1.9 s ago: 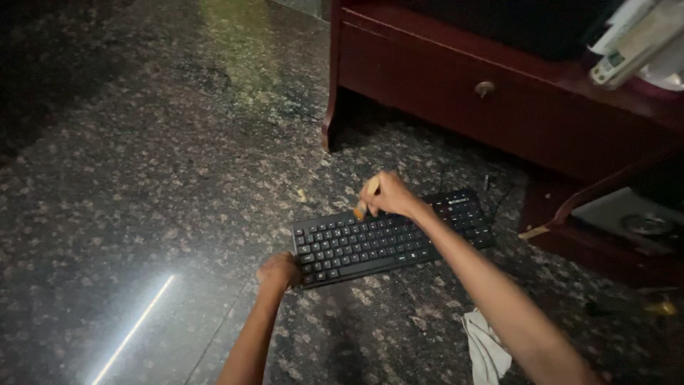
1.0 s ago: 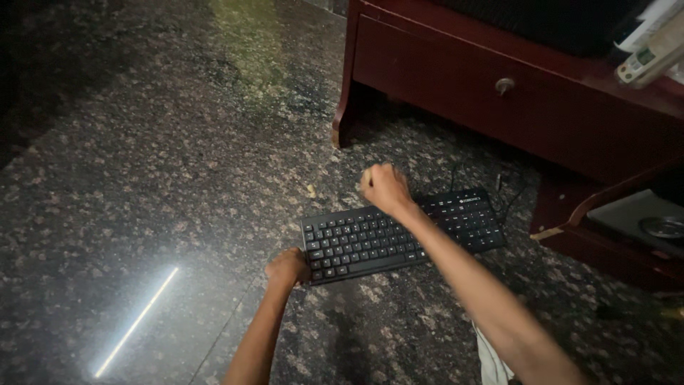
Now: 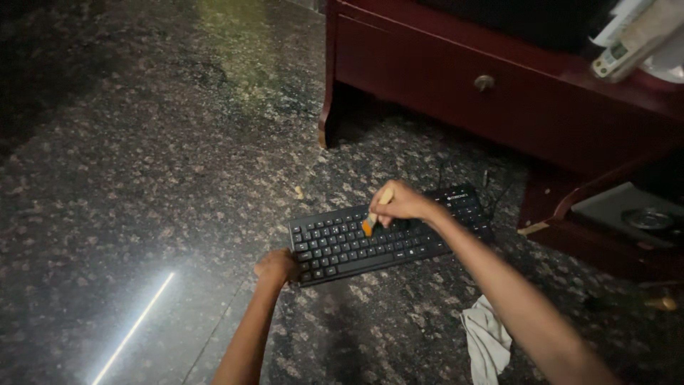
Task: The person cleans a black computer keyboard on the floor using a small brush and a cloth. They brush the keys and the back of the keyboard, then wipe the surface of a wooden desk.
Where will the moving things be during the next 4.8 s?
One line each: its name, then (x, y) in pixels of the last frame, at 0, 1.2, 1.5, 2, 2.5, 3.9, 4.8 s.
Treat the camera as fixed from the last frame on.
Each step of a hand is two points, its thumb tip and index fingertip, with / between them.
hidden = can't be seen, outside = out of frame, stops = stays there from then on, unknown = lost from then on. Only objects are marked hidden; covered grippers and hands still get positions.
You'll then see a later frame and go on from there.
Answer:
small wooden brush with orange bristles: (377, 210) (382, 208) (386, 199) (388, 208) (384, 194) (407, 193) (412, 197)
right hand: (373, 209)/(372, 212) (380, 211)/(378, 214) (381, 200)/(386, 208) (386, 202)/(399, 212) (382, 192)/(383, 199) (407, 193)/(409, 195) (406, 189)/(414, 201)

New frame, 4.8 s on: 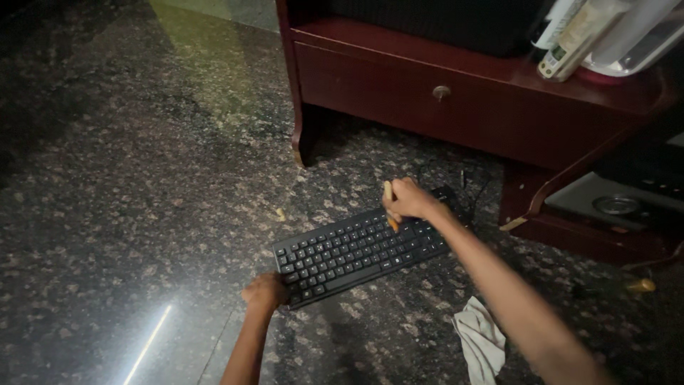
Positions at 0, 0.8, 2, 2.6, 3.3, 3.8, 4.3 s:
black computer keyboard: (373, 247) (372, 249) (368, 248) (344, 268) (342, 277) stops
small wooden brush with orange bristles: (390, 205) (405, 191) (445, 194) (386, 228) (391, 233) (393, 232) (385, 231)
left hand: (290, 296)/(279, 283) (282, 301)/(274, 287) (280, 306)/(279, 301) (290, 289)/(269, 254) (344, 322)/(327, 248) stops
right hand: (384, 199)/(392, 209) (401, 184)/(408, 193) (442, 196)/(440, 193) (386, 237)/(380, 231) (387, 241)/(386, 238) (390, 237)/(389, 235) (382, 235)/(381, 233)

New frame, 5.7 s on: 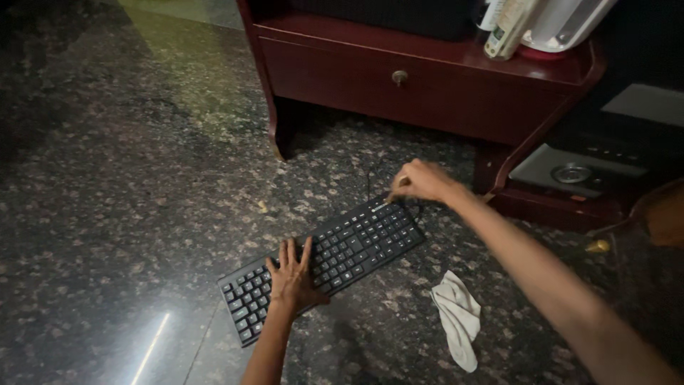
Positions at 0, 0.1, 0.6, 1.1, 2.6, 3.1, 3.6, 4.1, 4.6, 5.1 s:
small wooden brush with orange bristles: (398, 189) (377, 206) (412, 183) (412, 201) (380, 221) (364, 204) (374, 238) (364, 228) (379, 232) (388, 233)
right hand: (396, 194)/(395, 190) (377, 209)/(373, 207) (415, 188)/(416, 187) (412, 205)/(417, 199) (373, 221)/(378, 226) (362, 209)/(362, 213) (371, 235)/(375, 242) (364, 231)/(368, 240) (376, 232)/(373, 236) (383, 230)/(384, 237)

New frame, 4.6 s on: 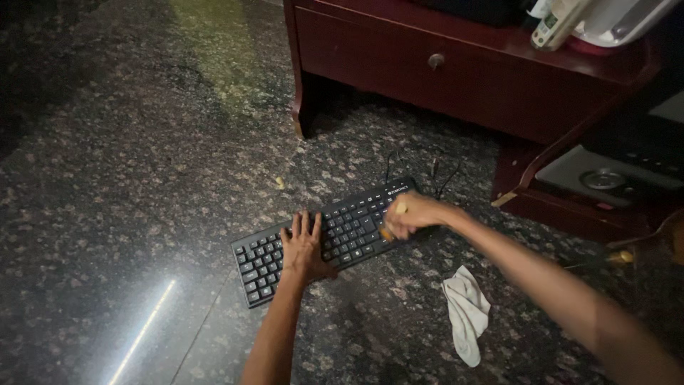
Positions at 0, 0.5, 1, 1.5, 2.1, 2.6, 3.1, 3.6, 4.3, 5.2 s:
small wooden brush with orange bristles: (393, 219) (403, 221) (396, 215) (396, 232) (413, 194) (401, 208) (415, 209) (420, 192) (422, 213) (392, 181)
right hand: (390, 219)/(386, 222) (398, 218)/(397, 225) (392, 214)/(391, 222) (389, 224)/(390, 232) (418, 201)/(420, 207) (402, 215)/(399, 212) (416, 212)/(415, 211) (423, 196)/(428, 200) (415, 204)/(419, 211) (388, 183)/(392, 193)

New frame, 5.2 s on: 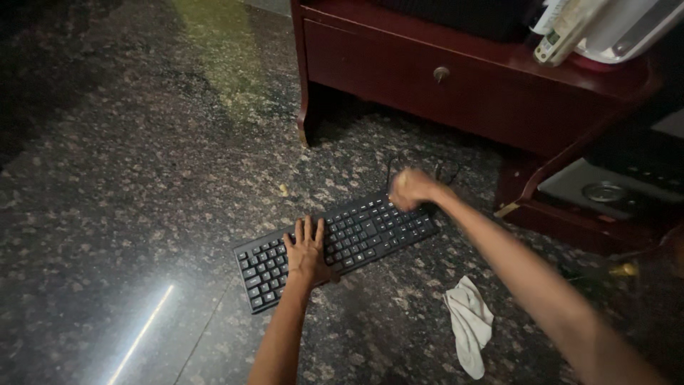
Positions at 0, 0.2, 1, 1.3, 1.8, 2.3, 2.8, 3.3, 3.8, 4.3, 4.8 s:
black computer keyboard: (337, 246) (339, 243) (337, 243) (338, 244) (340, 248) (339, 244) (336, 246) (337, 243) (338, 244) (337, 243) (338, 231)
small wooden brush with orange bristles: (395, 189) (417, 227) (392, 191) (392, 195) (438, 226) (426, 206) (408, 201) (399, 190) (393, 193) (412, 244) (374, 199)
left hand: (337, 282)/(320, 217) (337, 281)/(320, 217) (336, 284)/(320, 219) (337, 284)/(320, 218) (338, 285)/(321, 218) (338, 283)/(320, 218) (336, 283)/(318, 219) (336, 280)/(319, 216) (336, 282)/(319, 218) (335, 282)/(318, 216) (316, 287)/(295, 221)
right hand: (392, 192)/(396, 201) (412, 225)/(421, 234) (392, 197)/(387, 202) (388, 191)/(387, 199) (426, 220)/(444, 237) (419, 207)/(426, 222) (404, 200)/(407, 211) (394, 188)/(397, 201) (390, 190)/(391, 199) (408, 243)/(413, 249) (372, 199)/(368, 200)

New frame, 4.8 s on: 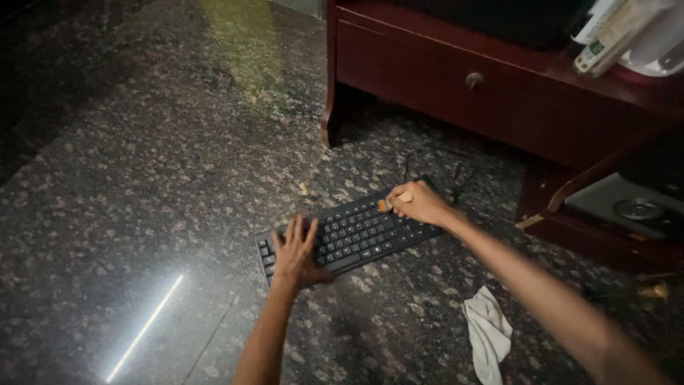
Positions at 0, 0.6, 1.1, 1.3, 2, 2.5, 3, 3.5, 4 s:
small wooden brush with orange bristles: (394, 201) (394, 222) (396, 215) (397, 210) (406, 218) (416, 229) (413, 231) (411, 233) (396, 227)
left hand: (331, 286)/(314, 218) (298, 293)/(288, 225) (299, 291)/(288, 221) (304, 285)/(288, 218) stops
right hand: (392, 201)/(388, 202) (388, 218)/(390, 225) (394, 212)/(391, 219) (395, 210)/(393, 214) (400, 213)/(398, 219) (411, 230)/(409, 234) (409, 227)/(410, 232) (406, 230)/(410, 236) (390, 226)/(393, 232)

